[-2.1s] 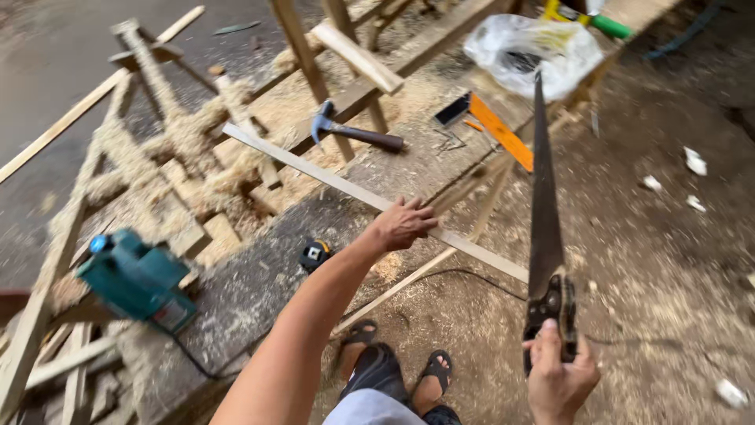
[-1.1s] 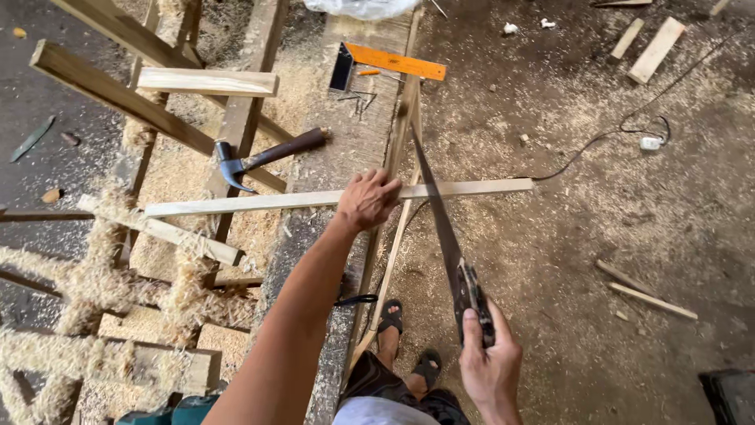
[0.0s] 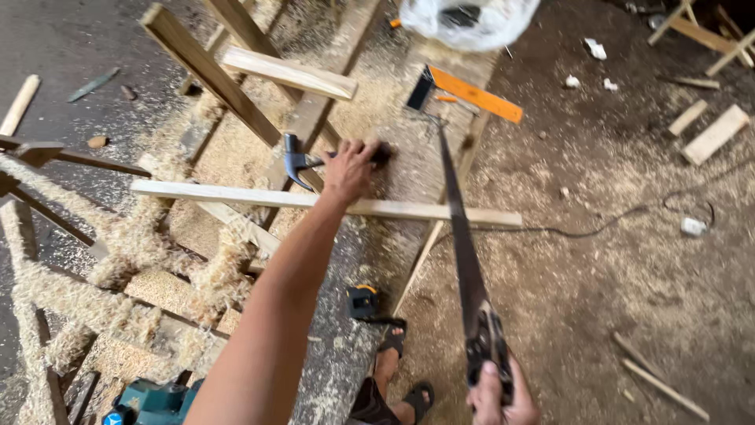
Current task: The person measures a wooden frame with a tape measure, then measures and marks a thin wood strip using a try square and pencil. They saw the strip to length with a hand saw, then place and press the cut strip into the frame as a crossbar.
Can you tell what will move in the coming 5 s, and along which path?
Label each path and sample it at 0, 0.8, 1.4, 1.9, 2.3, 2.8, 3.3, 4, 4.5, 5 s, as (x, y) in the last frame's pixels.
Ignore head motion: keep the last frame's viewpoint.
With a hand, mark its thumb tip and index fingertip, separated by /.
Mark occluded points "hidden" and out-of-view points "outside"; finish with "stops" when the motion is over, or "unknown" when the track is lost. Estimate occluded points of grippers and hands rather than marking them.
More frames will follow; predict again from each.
hand saw: (468, 269) (451, 262) (438, 270) (443, 295) (427, 308) (421, 306) (419, 283) (422, 254) (418, 300) (419, 274)
long thin pale wood strip: (324, 203) (324, 203) (325, 202) (335, 214) stops
claw hammer: (328, 159) (314, 152) (310, 162) stops
left hand: (374, 175)/(378, 137) (340, 167)/(364, 144) (385, 222)/(386, 200) (398, 222)/(401, 209) (406, 219)/(406, 211) (410, 221)/(408, 213) (408, 220)/(410, 208) (411, 220)/(409, 211) stops
right hand: (493, 368)/(503, 345) (472, 354)/(481, 333) (455, 360)/(463, 336) (446, 381)/(458, 359) (425, 394)/(437, 368) (419, 385)/(433, 364) (414, 361)/(424, 337) (411, 351)/(415, 333) (412, 369)/(414, 353) (406, 359)/(407, 347)

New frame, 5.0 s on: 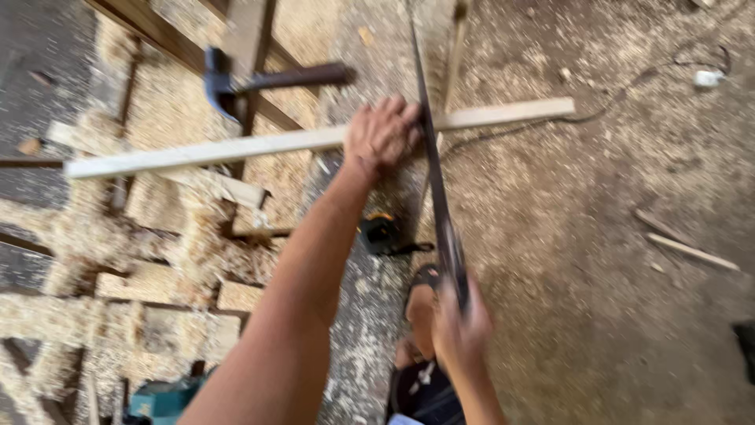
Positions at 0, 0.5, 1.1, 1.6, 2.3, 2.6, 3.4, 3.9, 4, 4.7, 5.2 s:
hand saw: (436, 183) (430, 125) (439, 216) (434, 192) (436, 223) (432, 190) (434, 199) (441, 232) (428, 153) (437, 214) (425, 149)
long thin pale wood strip: (321, 138) (319, 139) (312, 139) stops
left hand: (415, 132)/(405, 116) (416, 131)/(410, 113) (408, 124)/(401, 121) (409, 124)/(398, 112) (409, 119)/(397, 109) (406, 118)/(394, 118) (411, 117)/(400, 110) (411, 122)/(398, 115) (413, 117)/(403, 103) (406, 119)/(395, 121) (410, 113)/(398, 107)
right hand: (445, 281)/(442, 269) (445, 231)/(445, 219) (450, 288)/(456, 262) (439, 282)/(448, 258) (435, 254)/(436, 236) (441, 278)/(440, 259) (444, 289)/(439, 271) (448, 292)/(446, 275) (436, 248)/(434, 239) (444, 296)/(442, 277) (432, 245)/(431, 231)

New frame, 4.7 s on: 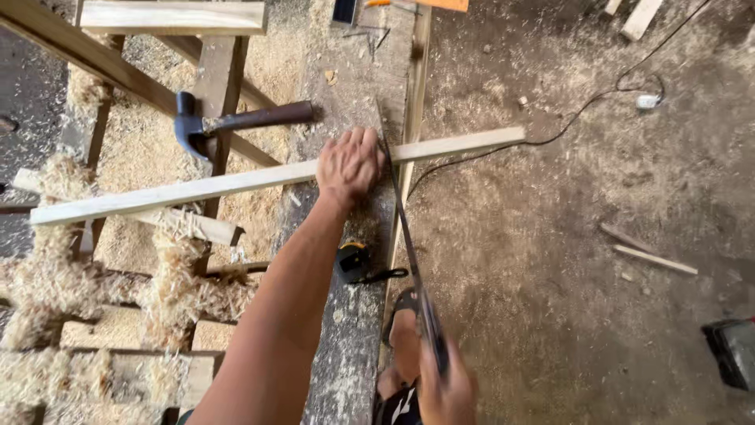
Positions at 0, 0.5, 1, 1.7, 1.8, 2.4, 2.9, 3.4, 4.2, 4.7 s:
hand saw: (409, 242) (394, 181) (403, 215) (399, 203) (394, 179) (415, 265) (399, 190) (406, 224) (417, 247) (418, 247)
left hand: (375, 153)/(366, 154) (379, 147)/(367, 141) (377, 149)/(365, 149) (373, 150)/(363, 151) (377, 144)/(367, 138) (377, 147)/(365, 146) (377, 147)/(369, 141) (380, 148)/(369, 140) (386, 152)/(373, 141) (388, 149)/(374, 136)
right hand: (421, 322)/(418, 304) (407, 272)/(405, 258) (424, 321)/(425, 306) (418, 298)/(418, 287) (417, 284)/(413, 275) (431, 333)/(432, 311) (424, 294)/(422, 283) (427, 306)/(429, 285) (431, 311)/(435, 290) (435, 315)/(433, 305)

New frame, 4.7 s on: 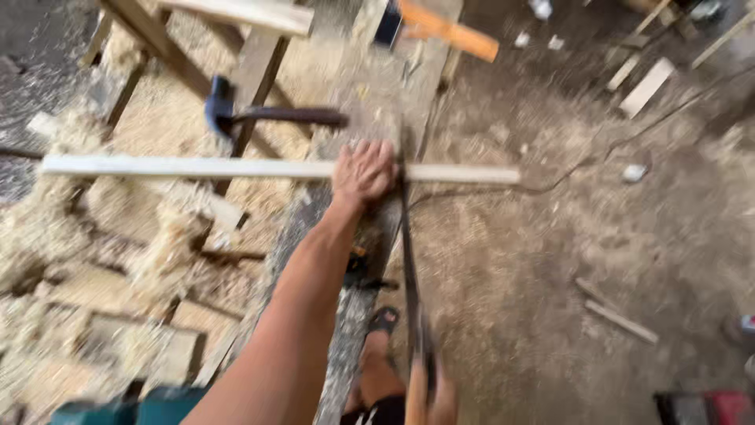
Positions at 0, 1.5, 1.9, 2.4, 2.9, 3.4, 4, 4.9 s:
hand saw: (409, 266) (417, 34) (427, 12) outside stops
long thin pale wood strip: (281, 169) (222, 175) (222, 175) (222, 175) (222, 175) (222, 175) (222, 175) (212, 164)
black and yellow tape measure: (355, 266) (355, 266) (355, 266) (355, 266) (355, 266) (355, 266) (355, 266) (317, 256)
left hand: (397, 169)/(385, 153) (364, 148)/(359, 147) (402, 133)/(396, 121) (379, 137)/(382, 126) (384, 143)/(382, 135) (391, 113)/(385, 109) (390, 106)/(385, 103) (326, 239)/(295, 241)
right hand: (413, 335)/(411, 325) (460, 98)/(452, 94) (436, 46)/(433, 22) (417, 53)/(409, 24) (417, 68)/(417, 68) (409, 66)/(408, 60) (436, 85)/(429, 79) (359, 186)/(336, 161)

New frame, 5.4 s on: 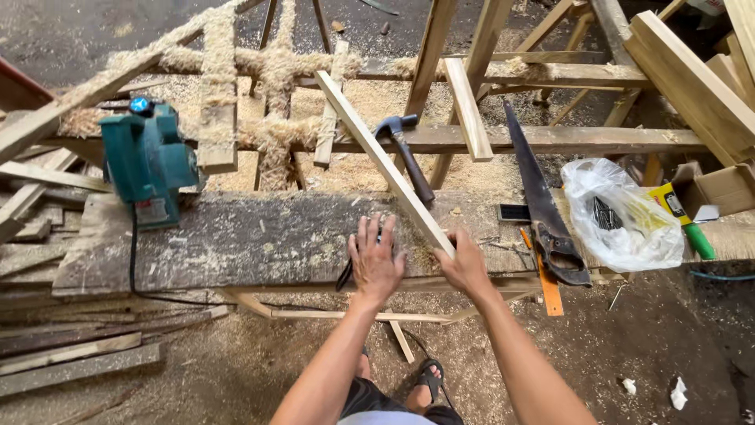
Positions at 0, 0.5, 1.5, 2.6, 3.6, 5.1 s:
long thin pale wood strip: (387, 165) (397, 222) (415, 328) (400, 189) (410, 208) (410, 208)
small bunch of nails: hidden hidden hidden (586, 219) (576, 228) (436, 315)
left hand: (403, 253)/(392, 217) (461, 264)/(446, 252) (508, 335)/(480, 303) (442, 256)/(447, 231) (575, 233)/(574, 221) (437, 312)/(433, 305)
right hand: (433, 251)/(443, 238) (498, 297)/(499, 291) (568, 307)/(546, 307) (580, 216)/(582, 212) (584, 216)/(580, 217) (445, 311)/(441, 301)

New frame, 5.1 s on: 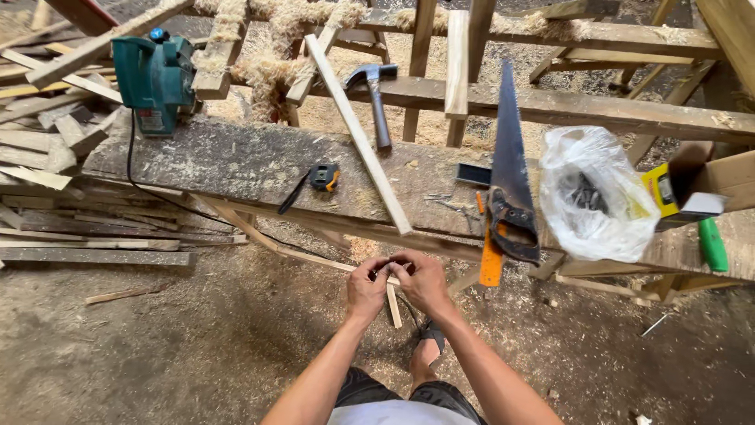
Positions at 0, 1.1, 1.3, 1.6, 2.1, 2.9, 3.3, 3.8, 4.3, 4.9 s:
long thin pale wood strip: (359, 135) (359, 135) (359, 135) (359, 135) (359, 135) (359, 135) (354, 123) (361, 142) (376, 178) (387, 300)
small bunch of nails: (387, 268) (327, 315) (326, 318) (324, 320) (330, 318) (336, 278) (330, 246) hidden hidden hidden
wooden frame: (383, 250) (383, 250) (383, 250) (383, 250) (383, 250) (383, 250) (383, 250) (369, 246) (381, 250) (355, 287)
left hand: (388, 265)/(389, 259) (330, 313)/(335, 307) (330, 318)/(335, 311) (327, 317)/(332, 310) (333, 317)/(336, 311) (338, 272)/(342, 265) (330, 231)/(336, 239) (305, 231)/(322, 235) (295, 217)/(329, 221) (265, 282)/(310, 272)
right hand: (394, 264)/(394, 255) (390, 231)/(393, 233) (389, 231)/(393, 235) (389, 231)/(394, 235) (387, 229)/(391, 234) (362, 255)/(361, 249) (389, 206)/(408, 192) (407, 228)/(412, 219) (375, 305)/(391, 306) (382, 340)/(389, 342)

